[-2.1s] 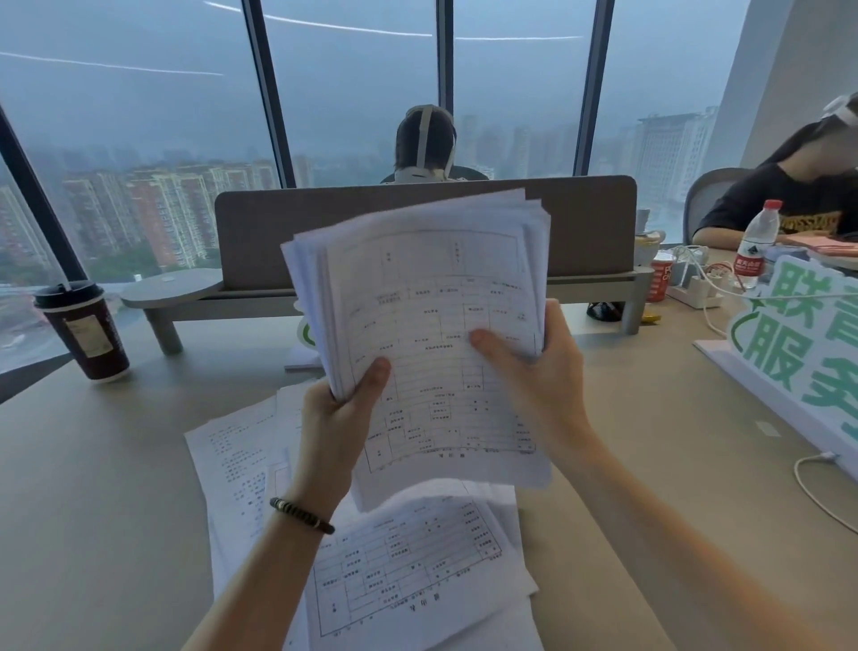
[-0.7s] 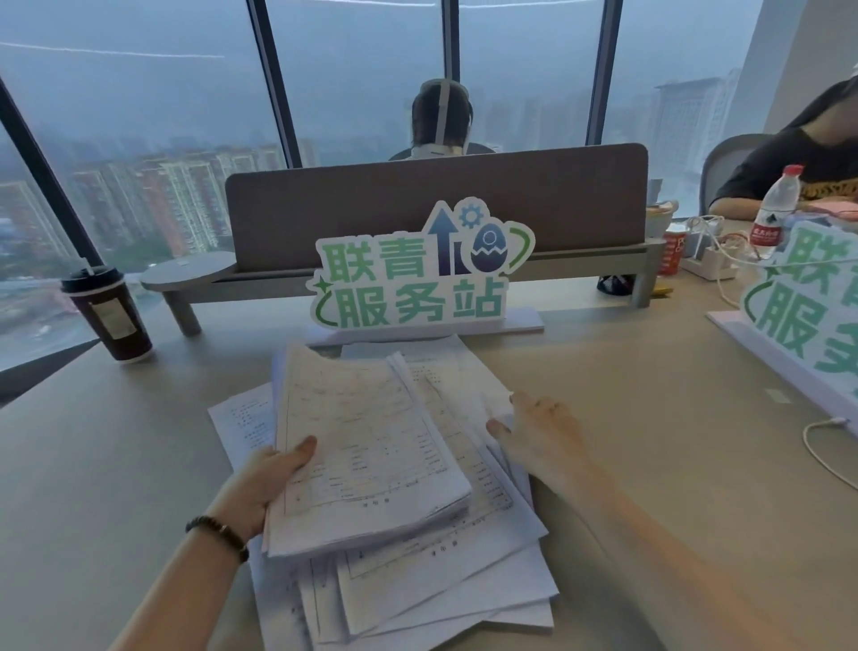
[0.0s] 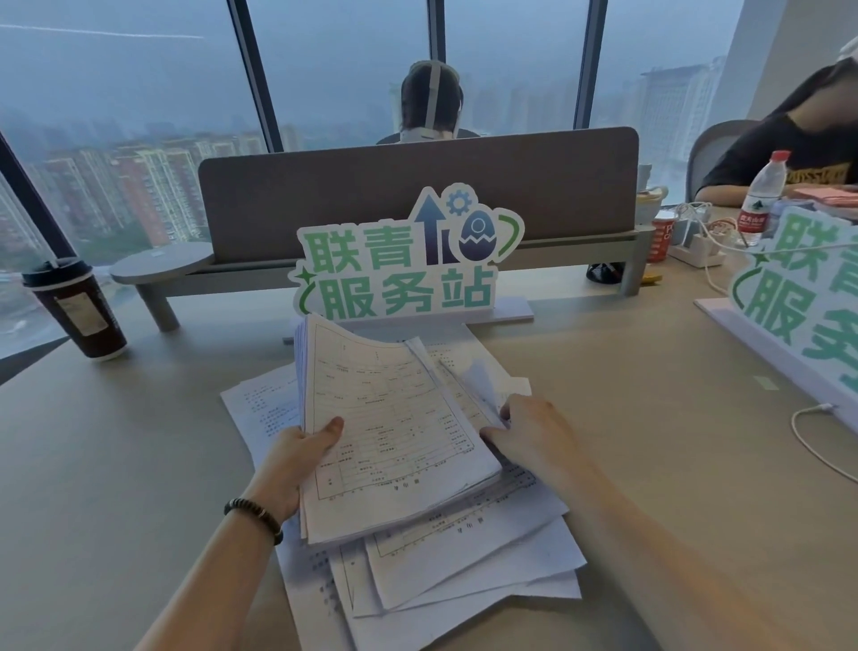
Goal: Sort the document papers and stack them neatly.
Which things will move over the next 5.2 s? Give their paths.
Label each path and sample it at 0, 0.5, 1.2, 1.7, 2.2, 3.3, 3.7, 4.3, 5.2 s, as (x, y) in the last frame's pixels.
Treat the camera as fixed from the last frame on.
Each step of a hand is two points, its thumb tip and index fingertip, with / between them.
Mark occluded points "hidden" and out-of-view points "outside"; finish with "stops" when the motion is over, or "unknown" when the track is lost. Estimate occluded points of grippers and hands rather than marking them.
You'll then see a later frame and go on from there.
thick stack of white documents: (389, 432) (351, 431) (349, 433) (351, 437) (382, 426) (387, 449) (421, 419) (435, 391) (423, 340)
bunch of printed table forms: (469, 510) (472, 491) (450, 496) (485, 476) (502, 473) (409, 407) hidden hidden hidden
left hand: (344, 424)/(345, 435) (310, 421)/(316, 432) (306, 427)/(312, 434) (310, 428)/(316, 438) (335, 418)/(345, 425) (351, 418)/(359, 435) (373, 418)/(373, 423) (376, 405)/(379, 391) (386, 381)/(394, 361)
right hand: (481, 427)/(503, 424) (497, 417)/(514, 422) (468, 444)/(490, 410) (494, 426)/(506, 397) (509, 418)/(527, 394) (487, 387)/(497, 377) (479, 376)/(486, 372) (497, 369)/(493, 354) (490, 344)/(504, 325)

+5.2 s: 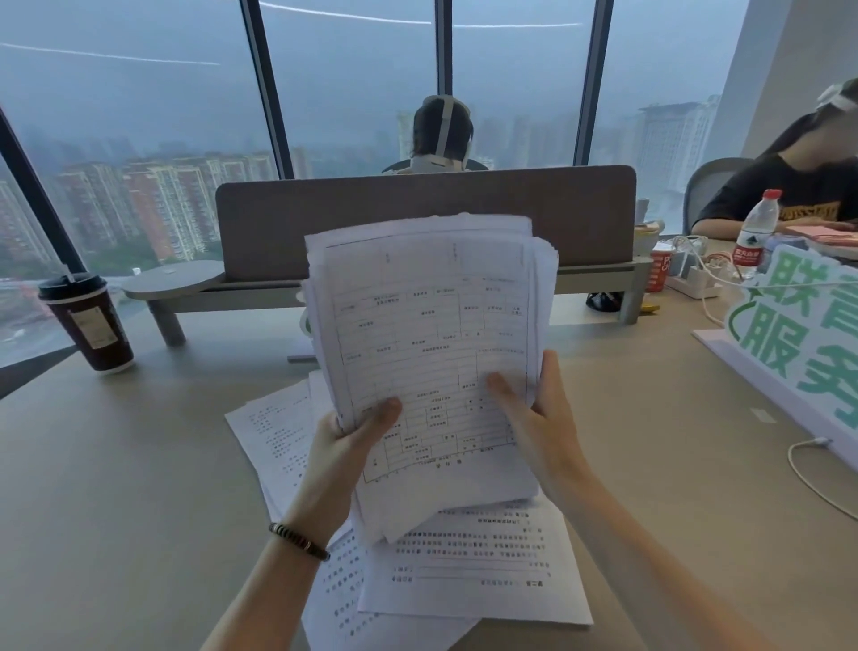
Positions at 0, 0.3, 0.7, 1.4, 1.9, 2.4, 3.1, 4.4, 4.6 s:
thick stack of white documents: (429, 365) (431, 376) (438, 372) (438, 378) (423, 449) (340, 462) (372, 470) (385, 481) (392, 483)
bunch of printed text pages: (472, 550) (472, 550) (472, 550) (472, 550) (472, 550) (472, 550) (515, 488) (524, 446) (529, 427)
left hand: (393, 405)/(400, 385) (391, 406)/(393, 394) (401, 431)/(404, 415) (396, 403)/(402, 399) (369, 420)/(384, 418) (297, 456)/(304, 450) (334, 457)/(339, 451) (344, 467)/(351, 459) (354, 466)/(357, 459)
right hand: (494, 372)/(507, 353) (494, 397)/(502, 386) (490, 426)/(509, 407) (501, 364)/(512, 368) (473, 403)/(482, 390) (505, 444)/(535, 424) (542, 458)/(553, 408) (507, 412)/(513, 403) (507, 377)/(506, 372)

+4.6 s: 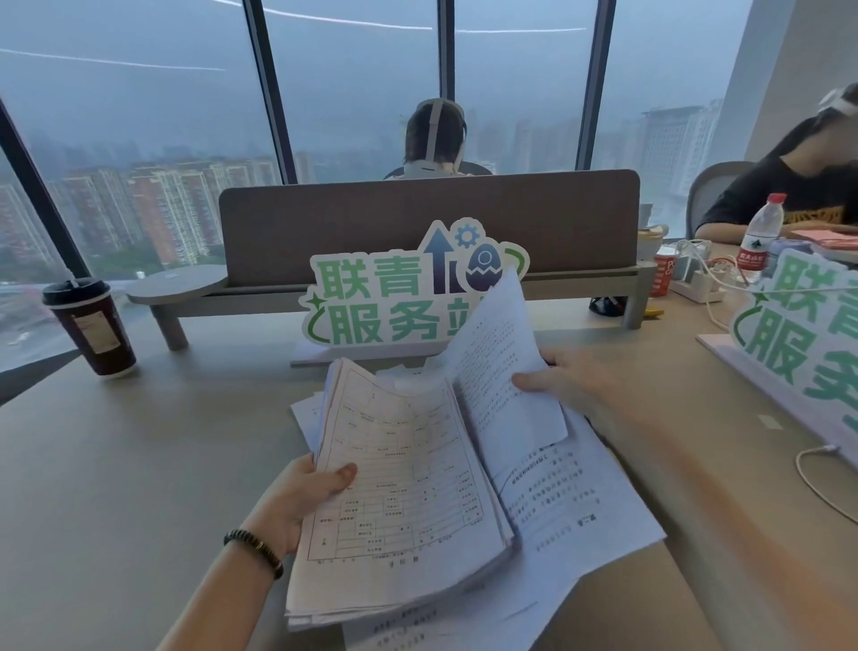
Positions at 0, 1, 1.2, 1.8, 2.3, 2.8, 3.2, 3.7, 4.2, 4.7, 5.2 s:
thick stack of white documents: (394, 490) (397, 495) (406, 523) (418, 465) (450, 443) (442, 338) (444, 342) (443, 343) (440, 347) (439, 351) (444, 354)
bunch of printed text pages: (536, 443) (528, 332) (475, 310) (464, 454) hidden hidden hidden hidden hidden hidden hidden
left hand: (356, 473)/(358, 465) (361, 469)/(360, 465) (359, 469)/(360, 465) (359, 404)/(379, 409) (397, 425)/(402, 411) (378, 387)/(382, 370) (382, 389)/(394, 388) (397, 386)/(394, 380) (354, 347)/(391, 327) (318, 322)/(377, 308) (322, 320)/(387, 309)
right hand: (510, 383)/(509, 378) (514, 250)/(526, 253) (526, 249)/(519, 244) (511, 416)/(515, 407) (503, 426)/(502, 405) (516, 368)/(504, 336) (506, 367)/(504, 340) (500, 351)/(517, 319) (518, 317)/(537, 280) (502, 315)/(533, 274) (495, 352)/(526, 323)

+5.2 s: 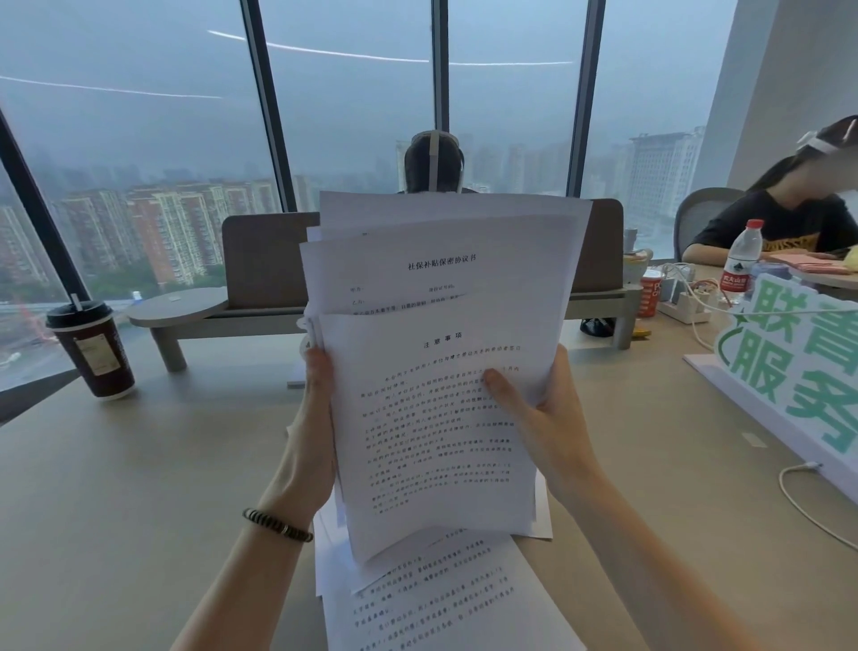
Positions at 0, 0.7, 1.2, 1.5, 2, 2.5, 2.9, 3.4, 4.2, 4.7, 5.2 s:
thick stack of white documents: (437, 376) (439, 373) (438, 372) (434, 384) (432, 408) (431, 414) (436, 410) (441, 399) (436, 403) (387, 463) (360, 497)
bunch of printed contract pages: (436, 580) (436, 580) (436, 580) (436, 580) (436, 580) (436, 580) (436, 580) (436, 580) (436, 580) (436, 580) (464, 528)
left hand: (322, 345)/(382, 333) (383, 384)/(388, 375) (376, 380)/(387, 367) (375, 381)/(388, 371) (375, 391)/(388, 377) (392, 395)/(393, 384) (385, 395)/(389, 384) (385, 380)/(383, 393) (393, 420)/(395, 408) (347, 452)/(353, 460) (316, 487)/(322, 500)
right hand: (485, 374)/(515, 345) (499, 354)/(524, 330) (502, 275)/(564, 150) (497, 288)/(501, 201) (496, 298)/(470, 265) (493, 306)/(468, 267) (479, 397)/(476, 385) (474, 386)/(476, 385) (482, 415)/(480, 406) (491, 404)/(483, 430) (486, 481)/(493, 453)

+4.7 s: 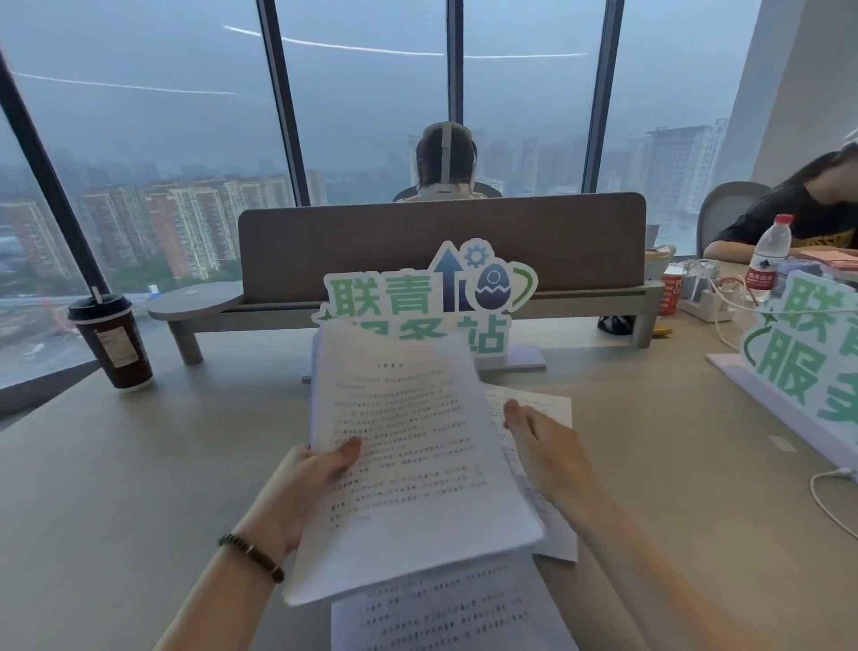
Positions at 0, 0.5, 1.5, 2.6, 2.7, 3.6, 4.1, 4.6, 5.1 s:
thick stack of white documents: (402, 459) (374, 492) (395, 479) (383, 488) (382, 489) (372, 493) (354, 492) (367, 504) (447, 518)
bunch of printed contract pages: (463, 584) (484, 529) (458, 561) (457, 567) (459, 568) (504, 539) (530, 487) (476, 519) (459, 513)
left hand: (362, 447)/(368, 455) (331, 481)/(336, 494) (351, 468)/(356, 475) (344, 477)/(349, 484) (341, 475)/(346, 483) (338, 481)/(343, 488) (330, 476)/(336, 487) (349, 443)/(366, 457) (404, 485)/(413, 476)
right hand: (509, 401)/(500, 427) (502, 479)/(508, 451) (514, 447)/(519, 468) (488, 468)/(495, 453) (487, 474)/(495, 464) (493, 438)/(502, 435) (496, 317)/(492, 324) (508, 449)/(504, 440) (487, 460)/(482, 456)

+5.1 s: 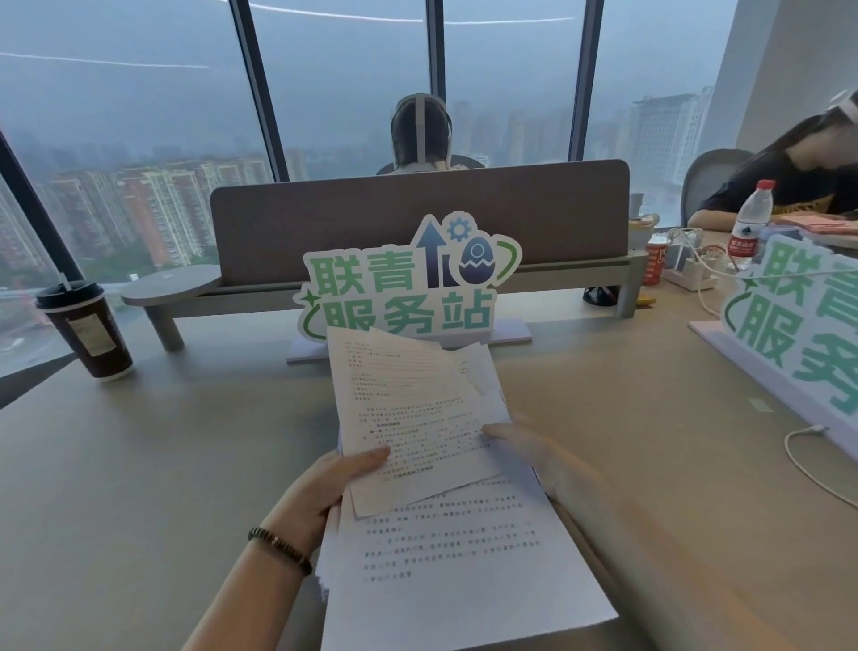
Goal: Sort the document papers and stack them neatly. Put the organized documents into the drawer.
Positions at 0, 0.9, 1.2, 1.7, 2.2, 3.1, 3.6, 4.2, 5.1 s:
thick stack of white documents: (436, 490) (439, 494) (440, 493) (438, 458) (418, 268) (432, 361) (430, 365) (426, 371) (433, 373)
left hand: (392, 461)/(401, 452) (361, 404)/(386, 409) (368, 393)/(396, 414) (389, 428)/(389, 412) (365, 315)/(360, 289) (378, 364)/(387, 342) (377, 367)/(391, 344) (370, 364)/(388, 339) (393, 372)/(394, 358)
right hand: (474, 432)/(469, 429) (481, 447)/(480, 411) (480, 450)/(474, 417) (475, 402)/(472, 401) (498, 284)/(485, 272) (494, 327)/(502, 301) (482, 273)/(563, 167) (477, 269)/(483, 214) (485, 329)/(478, 320)

